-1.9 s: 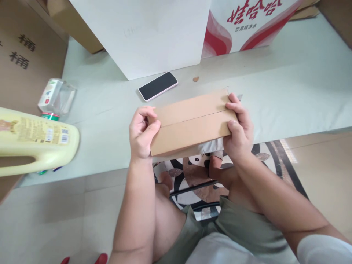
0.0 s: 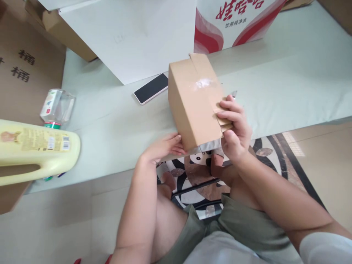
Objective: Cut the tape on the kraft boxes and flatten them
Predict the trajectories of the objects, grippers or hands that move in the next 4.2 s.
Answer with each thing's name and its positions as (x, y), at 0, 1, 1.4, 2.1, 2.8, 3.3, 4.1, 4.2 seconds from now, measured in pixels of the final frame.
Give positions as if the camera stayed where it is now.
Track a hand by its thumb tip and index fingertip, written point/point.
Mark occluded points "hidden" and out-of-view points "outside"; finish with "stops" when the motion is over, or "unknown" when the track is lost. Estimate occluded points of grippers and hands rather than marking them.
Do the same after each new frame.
kraft cardboard box: (197, 101) (179, 111) (182, 114) (196, 125) stops
white utility knife: (234, 94) (229, 108) (223, 101) (233, 145) (222, 141) (225, 144) (235, 146) (236, 146)
left hand: (186, 134)/(187, 139) (162, 131)/(163, 110) (167, 132)/(169, 111) (188, 139)/(194, 118) (187, 139)/(195, 119) stops
right hand: (227, 134)/(216, 115) (219, 120)/(221, 113) (231, 112)/(225, 103) (232, 151)/(218, 141) (216, 141)/(209, 141) (220, 144)/(213, 143) (230, 137)/(218, 143) (233, 139)/(220, 143)

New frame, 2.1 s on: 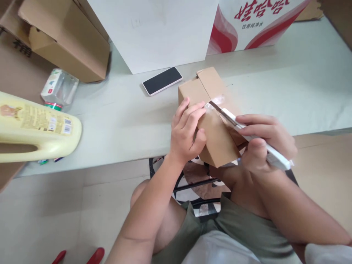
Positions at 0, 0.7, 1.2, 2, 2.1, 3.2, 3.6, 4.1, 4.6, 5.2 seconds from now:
kraft cardboard box: (212, 117) (211, 116) (210, 116) (209, 116) (210, 116) (190, 99) (192, 99) (196, 107) (177, 109) (173, 98)
white utility knife: (253, 137) (241, 133) (243, 136) (253, 139) (254, 139) (230, 120) stops
left hand: (203, 130)/(209, 111) (201, 131)/(209, 112) (199, 131)/(210, 112) (199, 130)/(209, 111) (199, 131)/(209, 110) (163, 108)/(159, 102) (159, 104)/(155, 103) (153, 108)/(154, 102) unknown
right hand: (253, 142)/(235, 134) (234, 132)/(226, 132) (238, 136)/(229, 135) (248, 130)/(235, 135) (252, 132)/(236, 136) (217, 125)/(216, 109) (216, 121)/(222, 105) (249, 108)/(240, 114) (234, 111)/(230, 114) (228, 111)/(231, 112)

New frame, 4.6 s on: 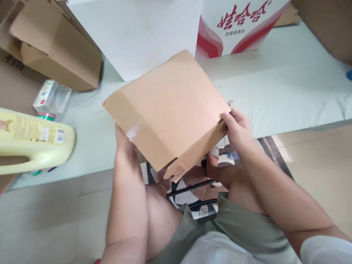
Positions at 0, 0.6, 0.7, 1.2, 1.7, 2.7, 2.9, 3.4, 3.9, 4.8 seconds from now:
kraft cardboard box: (168, 114) (164, 103) (166, 103) (289, 76) (284, 29) stops
kraft cardboard box: (58, 48) (58, 48) (58, 48) (58, 48) (58, 48) (58, 48) (58, 48) (84, 69) (173, 117) (192, 125)
right hand: (220, 114)/(218, 116) (215, 114)/(219, 114) (220, 114)/(220, 113) (305, 113)/(327, 120) (324, 40)/(336, 32) (140, 94)/(136, 89) (82, 95)/(59, 78) (80, 81)/(65, 59) (203, 120)/(202, 108) (236, 117)/(222, 118)

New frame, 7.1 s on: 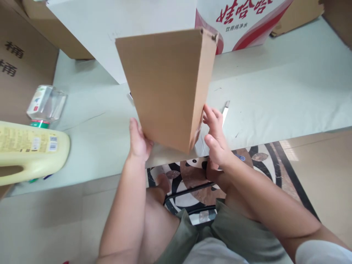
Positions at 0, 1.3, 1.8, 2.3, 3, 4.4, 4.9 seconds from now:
kraft cardboard box: (168, 88) (178, 106) (180, 107) stops
white utility knife: (225, 114) (222, 120) (235, 110) (220, 161) (216, 159) (222, 155) (237, 150)
left hand: (130, 114)/(156, 115) (174, 141)/(180, 131) (179, 141)/(184, 133) (190, 144)/(190, 134) (190, 143)/(190, 134) (190, 143)/(191, 134) (198, 147)/(193, 134)
right hand: (206, 137)/(200, 106) (218, 123)/(220, 115) (224, 112)/(227, 103) (202, 162)/(206, 145) (203, 153)/(199, 145) (205, 148)/(200, 137) (220, 141)/(208, 134)

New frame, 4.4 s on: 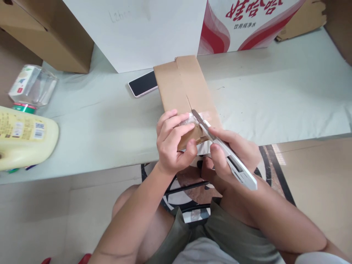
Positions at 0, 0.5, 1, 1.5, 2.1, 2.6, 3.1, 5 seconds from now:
kraft cardboard box: (186, 99) (187, 99) (192, 100) (178, 92) (166, 82) (189, 93) (186, 92) (167, 120)
white utility knife: (227, 152) (242, 150) (248, 161) (230, 113) (210, 106) stops
left hand: (193, 139)/(195, 129) (201, 143)/(196, 129) (204, 147)/(194, 127) (182, 138)/(169, 110) (133, 114)/(122, 106) unknown
right hand: (208, 144)/(205, 132) (225, 138)/(213, 130) (237, 147)/(223, 139) (219, 120)/(223, 105) (195, 134)/(198, 110) (201, 125)/(201, 119) (203, 124)/(209, 117) (234, 117)/(223, 116)

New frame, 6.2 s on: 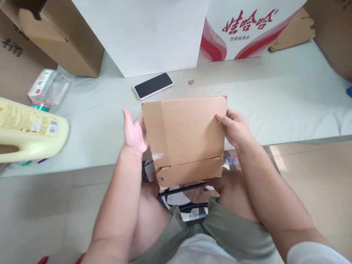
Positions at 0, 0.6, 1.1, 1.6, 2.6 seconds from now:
kraft cardboard box: (186, 141) (182, 139) (184, 142) (183, 149) (181, 144)
left hand: (138, 106)/(157, 116) (152, 119)/(152, 111) (153, 112)/(159, 113) (151, 114)/(156, 116) (145, 110)/(152, 113)
right hand: (214, 115)/(214, 115) (221, 108)/(215, 116) (212, 113)/(209, 120) (214, 122)/(212, 125) (214, 119)/(214, 116)

